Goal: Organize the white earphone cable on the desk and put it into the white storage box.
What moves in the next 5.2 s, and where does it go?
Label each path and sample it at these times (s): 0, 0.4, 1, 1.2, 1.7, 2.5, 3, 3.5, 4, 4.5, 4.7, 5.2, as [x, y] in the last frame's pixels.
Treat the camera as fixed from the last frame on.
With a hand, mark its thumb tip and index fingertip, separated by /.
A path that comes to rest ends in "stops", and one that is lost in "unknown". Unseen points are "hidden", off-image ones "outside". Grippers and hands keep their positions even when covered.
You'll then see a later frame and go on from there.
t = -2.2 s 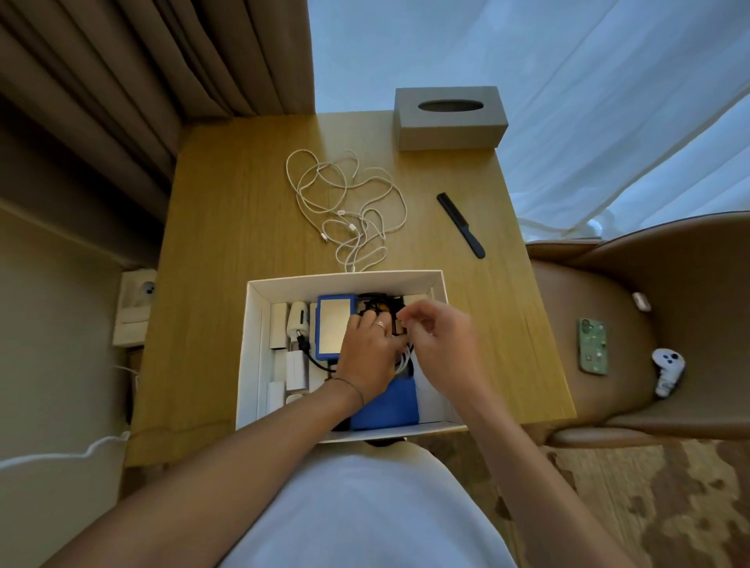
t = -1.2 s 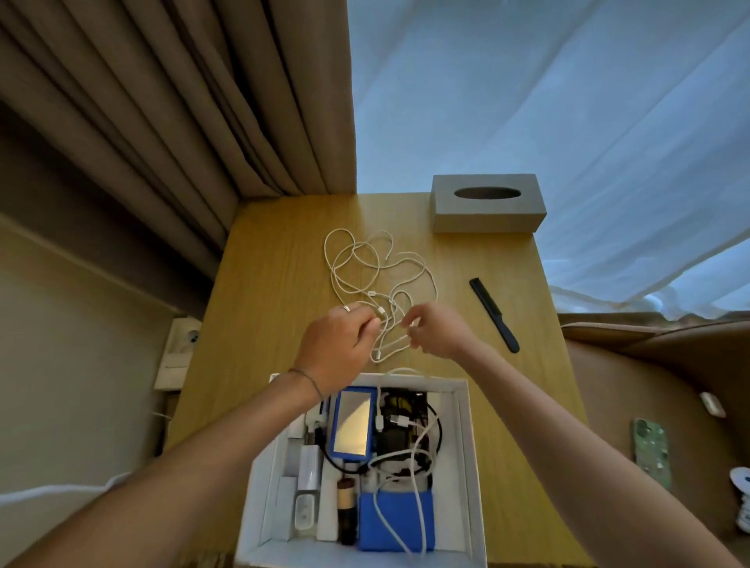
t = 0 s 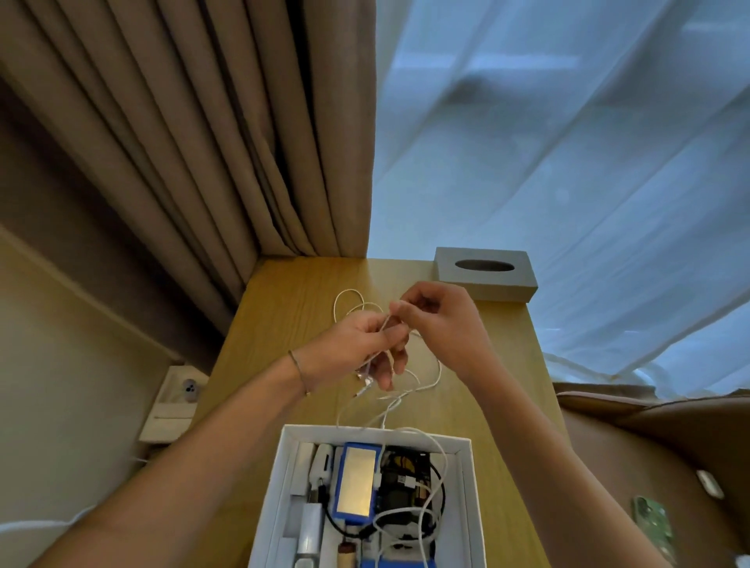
long white cable: [387, 351] [306, 354] [309, 339] [286, 328] [273, 381] [267, 371] [318, 374] [270, 353] [264, 351] [267, 369] [263, 364] [264, 358]
left hand: [408, 329]/[403, 346] [298, 278]/[290, 286] [305, 341]/[321, 367] [276, 328]/[312, 323] [246, 281]/[254, 325] [234, 278]/[253, 330] [317, 389]/[335, 422] [276, 340]/[277, 382] [261, 338]/[303, 366] [237, 311]/[269, 347] [266, 340]/[286, 386] [265, 346]/[299, 377]
right hand: [392, 299]/[393, 312] [316, 369]/[320, 389] [306, 332]/[317, 363] [298, 334]/[309, 370] [291, 401]/[301, 432] [275, 428]/[285, 463] [338, 333]/[333, 362] [273, 444]/[280, 479] [326, 381]/[327, 409] [270, 473]/[277, 486] [261, 457]/[263, 492] [322, 377]/[329, 403]

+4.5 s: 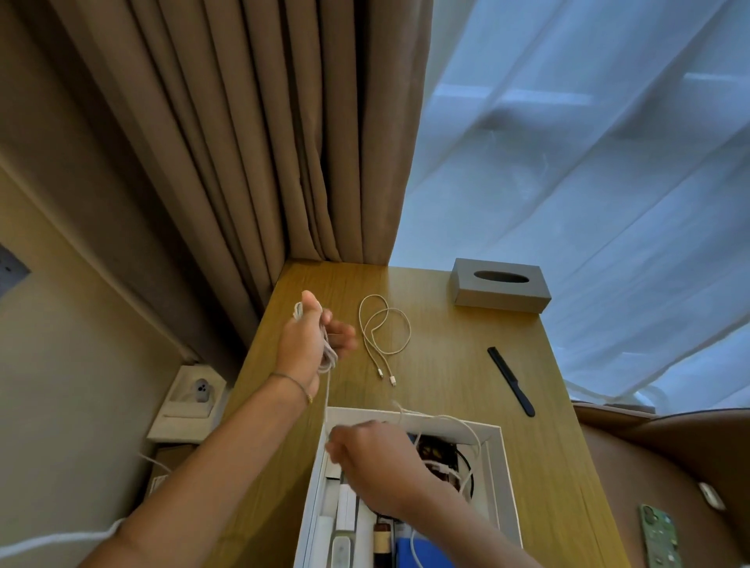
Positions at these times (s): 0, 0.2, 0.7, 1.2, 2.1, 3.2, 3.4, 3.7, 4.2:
long white cable: [325, 349] [332, 339] [326, 337] [318, 341] [340, 371] [357, 397] [400, 440] [440, 490] [451, 514]
left hand: [311, 291]/[337, 324] [349, 312]/[351, 360] [343, 318]/[367, 350] [330, 313]/[342, 358] [337, 316]/[351, 348] [368, 380]/[374, 420] [416, 432]/[406, 449] [462, 500]/[429, 481] [460, 501]/[453, 490]
right hand: [333, 439]/[337, 453] [346, 410]/[352, 437] [384, 353]/[388, 377] [347, 406]/[347, 425] [345, 427]/[336, 450] [382, 460]/[373, 482] [440, 453]/[429, 467] [474, 474]/[461, 488] [481, 493]/[467, 511]

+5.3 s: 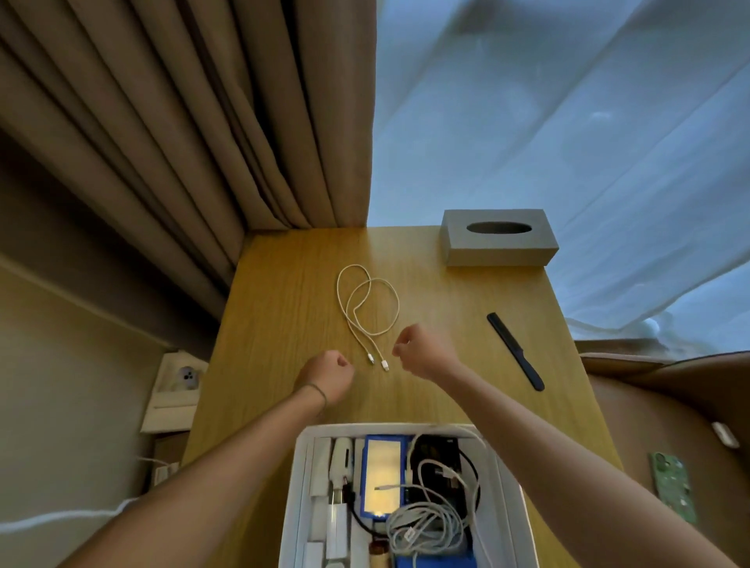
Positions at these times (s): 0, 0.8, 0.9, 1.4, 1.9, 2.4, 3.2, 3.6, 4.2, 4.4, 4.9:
short white cable: [367, 308] [367, 302] [370, 300] [385, 305] [355, 330] [329, 343] [342, 361] [380, 394] [394, 471] [380, 471] [373, 488]
left hand: [350, 365]/[353, 372] [367, 347]/[363, 358] [365, 350]/[366, 361] [369, 331]/[379, 344] [327, 340]/[328, 361] [300, 286]/[302, 297] [317, 332]/[346, 360] [380, 410]/[382, 443] [385, 473]/[373, 514] [365, 464]/[358, 499] [350, 481]/[359, 515]
right hand: [400, 346]/[397, 355] [372, 346]/[390, 352] [379, 343]/[390, 349] [369, 347]/[372, 358] [372, 324]/[376, 337] [347, 358]/[347, 388] [360, 425]/[364, 460] [378, 438]/[387, 462] [399, 447]/[397, 480] [381, 470]/[388, 495] [378, 491]/[383, 511]

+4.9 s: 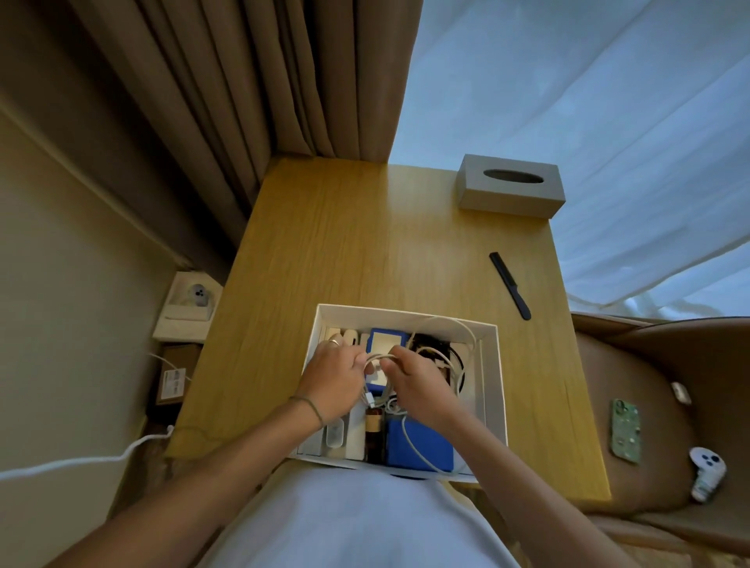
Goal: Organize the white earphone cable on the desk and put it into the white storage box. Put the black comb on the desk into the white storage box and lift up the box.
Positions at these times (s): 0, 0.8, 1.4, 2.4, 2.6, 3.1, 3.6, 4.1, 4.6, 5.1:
short white cable: [375, 368] [373, 422] [382, 427] stops
black comb: [510, 286] [510, 286] [508, 281] [503, 277] [497, 277] [397, 371] outside stops
white storage box: [401, 392] [401, 392] [401, 392] [401, 392] [401, 392] [401, 392] [403, 395] [397, 396] [428, 365] [458, 434]
left hand: [361, 349]/[366, 374] [346, 401]/[348, 405] [334, 334]/[334, 299] [332, 341]/[338, 305] [332, 340]/[336, 305] [323, 340]/[335, 306] [319, 360]/[310, 334] [314, 371]/[327, 354] [352, 322]/[365, 314] [400, 346]/[412, 351]
right hand: [384, 358]/[385, 375] [388, 374]/[389, 371] [526, 294]/[521, 293] [507, 299]/[508, 298] [506, 301]/[502, 308] [390, 390]/[393, 401] [470, 358]/[472, 371] [499, 381]/[496, 372] [554, 366]/[542, 351] [599, 549]/[589, 528]

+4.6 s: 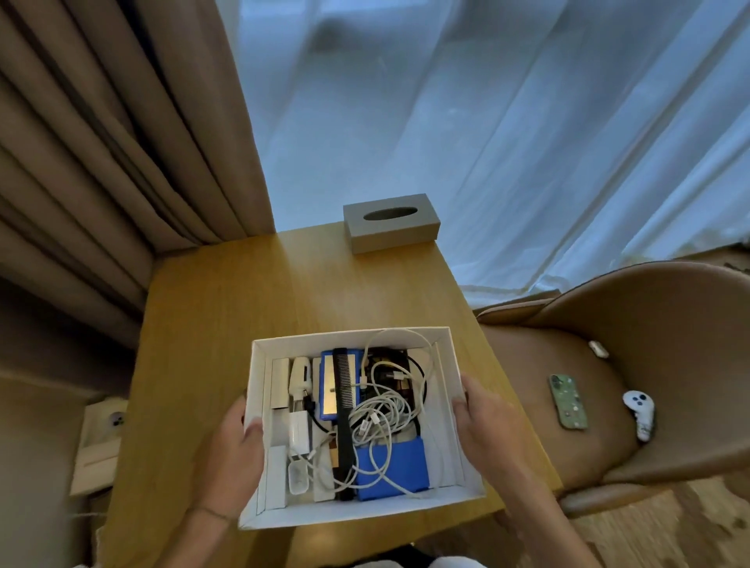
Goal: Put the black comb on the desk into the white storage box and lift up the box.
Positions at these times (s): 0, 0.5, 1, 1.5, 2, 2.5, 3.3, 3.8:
white storage box: [357, 424] [395, 503] outside hidden hidden hidden hidden hidden
left hand: [257, 417]/[269, 402] [305, 427]/[319, 428] outside unknown
right hand: [456, 391]/[444, 378] [534, 564]/[523, 544] outside unknown

